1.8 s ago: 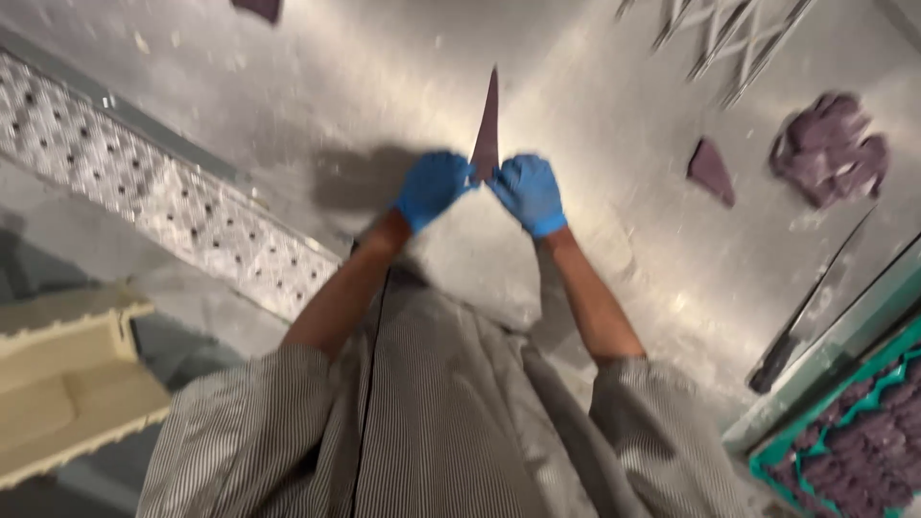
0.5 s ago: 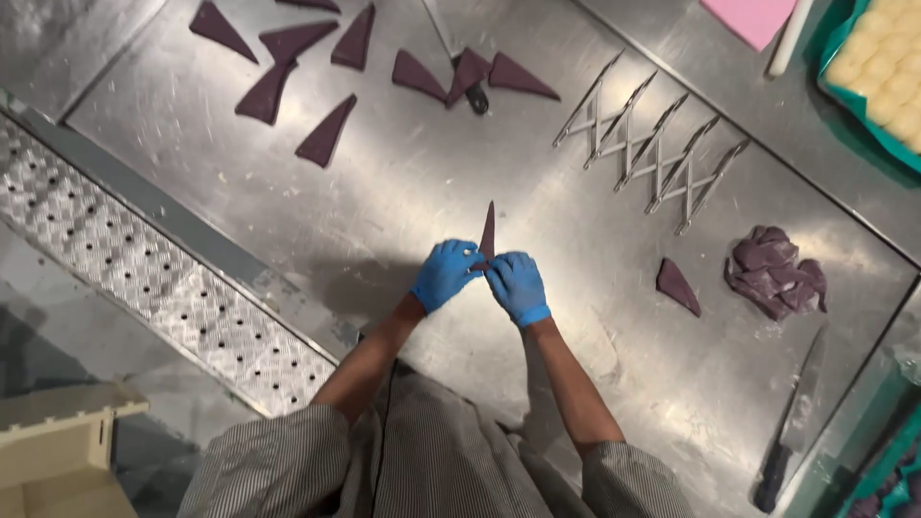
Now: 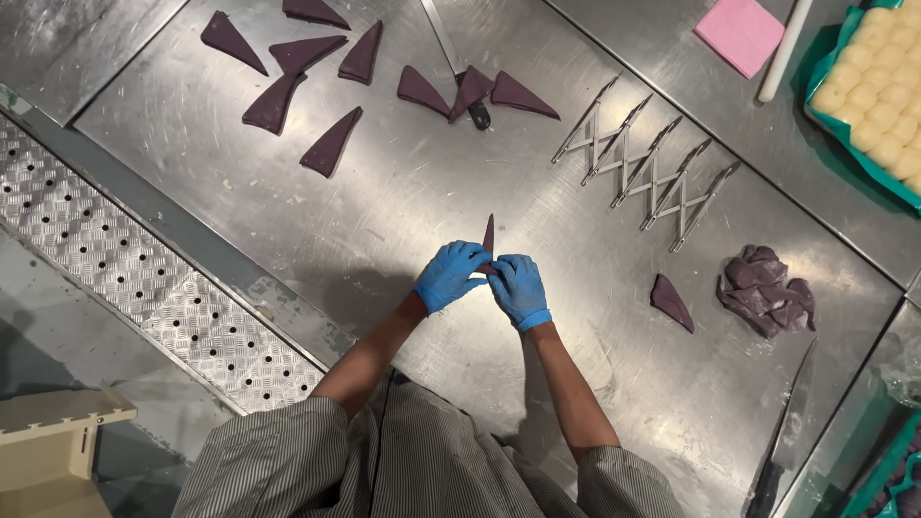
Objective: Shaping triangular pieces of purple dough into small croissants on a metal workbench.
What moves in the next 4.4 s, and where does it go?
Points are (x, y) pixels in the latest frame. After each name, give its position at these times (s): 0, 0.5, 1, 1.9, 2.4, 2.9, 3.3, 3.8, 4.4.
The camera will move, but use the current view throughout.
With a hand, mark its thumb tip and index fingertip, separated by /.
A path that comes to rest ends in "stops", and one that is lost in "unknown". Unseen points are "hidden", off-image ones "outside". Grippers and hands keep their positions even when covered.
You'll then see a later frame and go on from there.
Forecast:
purple dough triangle: (488, 253) (485, 258) (486, 252) (616, 373) outside outside outside outside (871, 464)
left hand: (487, 280)/(487, 260) (486, 271)/(500, 246) (479, 244)/(487, 238) (610, 373)/(626, 358) outside outside outside (817, 512)/outside (856, 479)/(877, 466)
right hand: (488, 278)/(493, 264) (486, 272)/(490, 260) (491, 257)/(508, 222) (629, 388)/(658, 351) outside outside outside outside (868, 464)/(868, 469)

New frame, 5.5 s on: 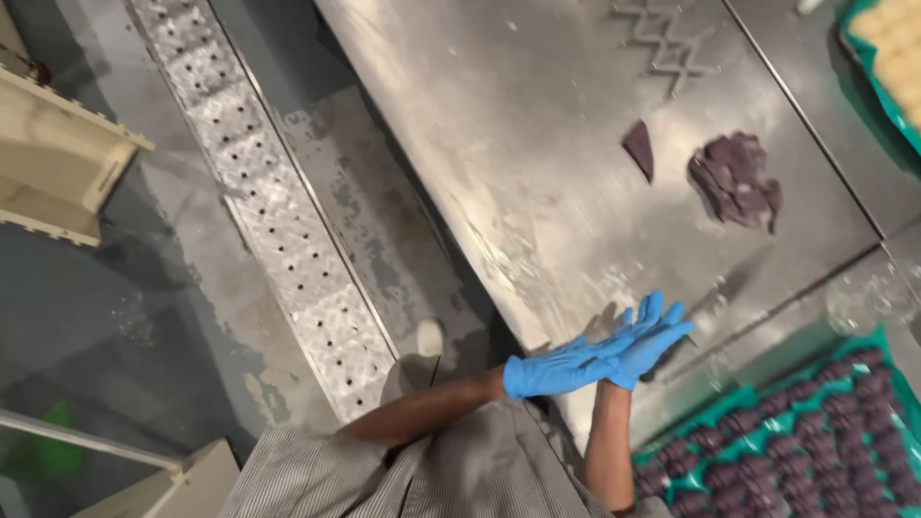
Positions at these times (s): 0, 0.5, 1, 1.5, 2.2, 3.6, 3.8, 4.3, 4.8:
purple dough triangle: hidden hidden outside outside (686, 11) (597, 145) (593, 143) (573, 136) (581, 151)
purple dough triangle: hidden hidden outside outside (685, 11) (596, 145) (592, 143) (572, 137) (580, 151)
left hand: (606, 370)/(627, 337) (537, 226)/(549, 189) (507, 9)/outside outside outside (575, 163)/(581, 169) (573, 166)/(579, 172) (551, 170)/(566, 161) (556, 166)/(572, 169)
right hand: (683, 333)/(677, 309) (656, 230)/(667, 229) (649, 308)/(665, 317) (545, 415)/(552, 410) (485, 429)/(492, 420) (559, 176)/(558, 169) (564, 178)/(563, 171) (557, 164)/(542, 167) (577, 171)/(563, 173)

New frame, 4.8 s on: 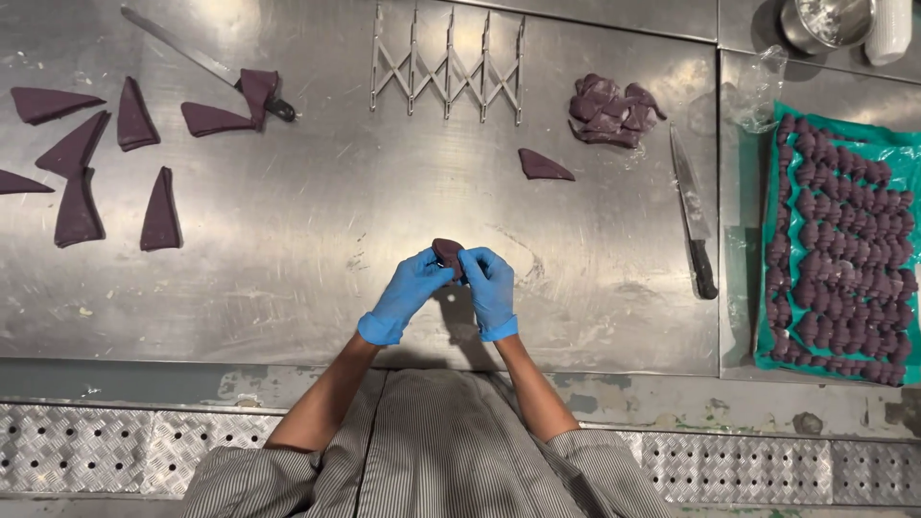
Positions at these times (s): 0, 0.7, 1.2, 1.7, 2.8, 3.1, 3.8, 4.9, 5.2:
purple dough triangle: (448, 256) (425, 280) (345, 274) (375, 239) (385, 254) (380, 254) stops
purple dough triangle: (448, 256) (429, 278) (501, 197) (487, 191) stops
left hand: (449, 270)/(459, 255) (431, 286)/(427, 293) (334, 274)/(347, 257) (383, 265)/(372, 245) (440, 313)/(402, 278) (442, 317)/(410, 277) (390, 303)/(381, 276) (376, 302)/(371, 279) (390, 293)/(381, 283)
right hand: (463, 255)/(458, 265) (440, 281)/(435, 262) (533, 181)/(527, 176) (443, 243)/(403, 266) (382, 225)/(370, 230) (370, 203)/(357, 209) (409, 289)/(404, 268) (406, 287)/(402, 275) (400, 291)/(399, 274)

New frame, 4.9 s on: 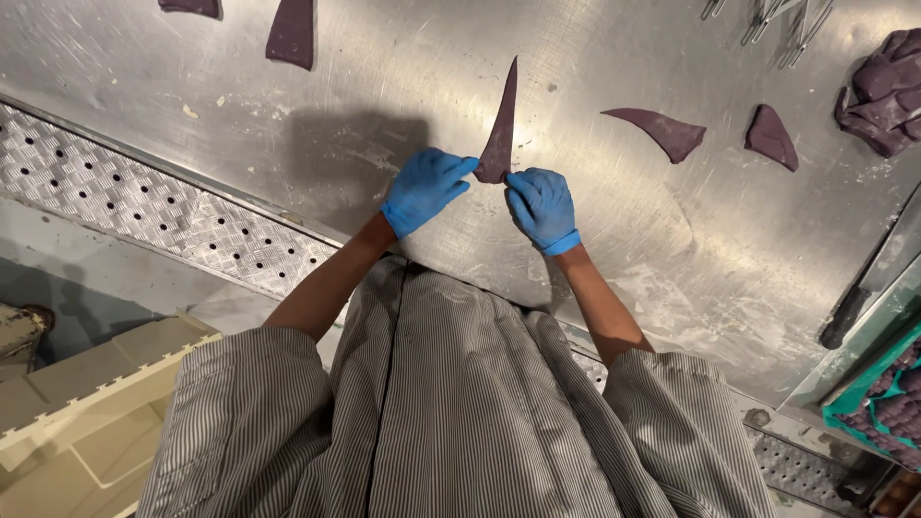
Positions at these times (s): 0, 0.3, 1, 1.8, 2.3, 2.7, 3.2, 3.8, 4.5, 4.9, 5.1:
purple dough triangle: (498, 144) (502, 144) (507, 132) (507, 128) (537, 142) (637, 200) (744, 346) (784, 408) (836, 371) (842, 331) (866, 316)
left hand: (466, 188)/(473, 162) (484, 186)/(481, 171) (498, 173)/(493, 162) (502, 156)/(503, 135) (528, 143)/(539, 132) (609, 202)/(617, 200) (725, 340)/(734, 327) (771, 399)/(765, 394) (828, 354)/(827, 350) (838, 319)/(828, 298) (812, 312)/(802, 296)
right hand: (510, 193)/(513, 178) (499, 192)/(509, 173) (499, 175)/(507, 164) (502, 161)/(514, 140) (539, 155)/(580, 112) (622, 213)/(659, 172) (739, 355)/(776, 339) (775, 412)/(801, 403) (825, 370)/(828, 363) (828, 332)/(824, 321) (855, 312)/(843, 307)

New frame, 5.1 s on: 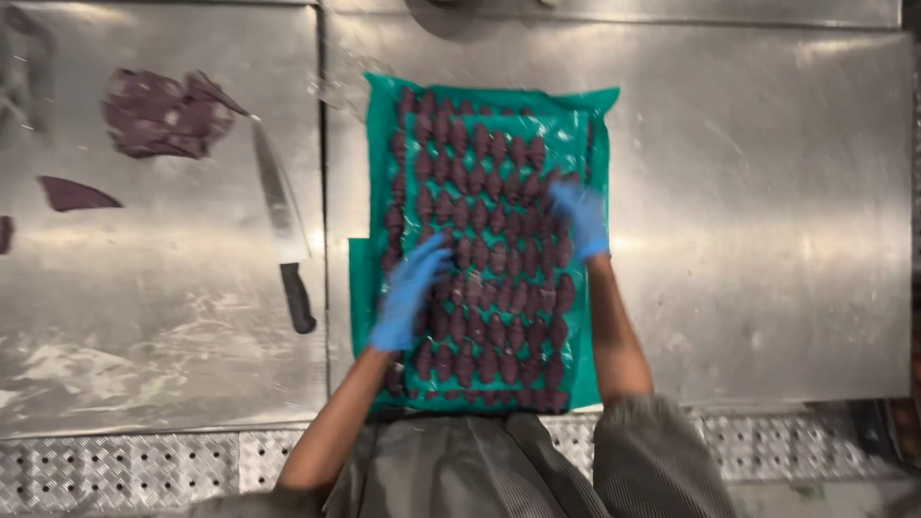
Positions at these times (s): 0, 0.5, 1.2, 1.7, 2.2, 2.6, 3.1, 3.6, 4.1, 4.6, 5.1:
purple dough triangle: (558, 190) (578, 131) (652, 116) (652, 116) (652, 116) hidden hidden hidden hidden hidden hidden
purple dough triangle: (4, 235) (4, 235) (4, 235) (41, 294) outside outside outside (60, 383) (111, 353) (73, 314) (95, 302)
left hand: (434, 258)/(437, 244) (302, 324)/(300, 312) (186, 272)/(157, 265) (158, 260)/(160, 264) outside (52, 398)/(62, 384) (67, 408)/(66, 379) (96, 387)/(116, 375) (123, 377)/(140, 362) (153, 365)/(129, 336) (178, 357)/(144, 323)
right hand: (557, 192)/(552, 194) (572, 133)/(585, 142) (724, 156)/(745, 150) (622, 446)/(615, 449) (291, 388)/(290, 374) (104, 336)/(89, 356) (82, 366)/(89, 360) (102, 342)/(116, 327) (122, 322)/(133, 307) (96, 287)/(98, 276) (88, 262)/(89, 261)

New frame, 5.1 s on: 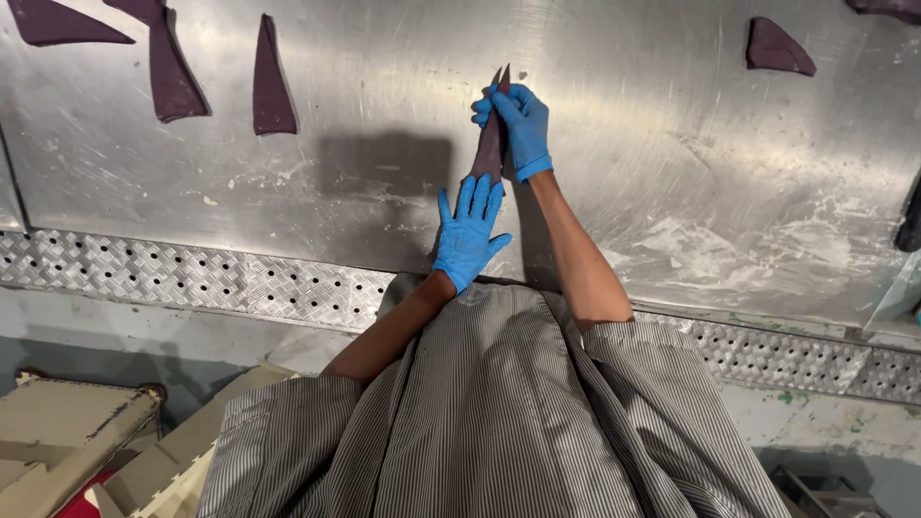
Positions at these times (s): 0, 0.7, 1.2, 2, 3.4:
purple dough triangle: (489, 147) (491, 153) (493, 150) (488, 145) (447, 147)
left hand: (510, 234)/(496, 184) (473, 206)/(465, 168) (463, 180)/(471, 172) (466, 186)/(467, 167) (424, 191)/(414, 194)
right hand: (497, 93)/(489, 89) (504, 195)/(516, 167) (503, 191)/(505, 178) (502, 191)/(506, 173) (447, 202)/(448, 182)

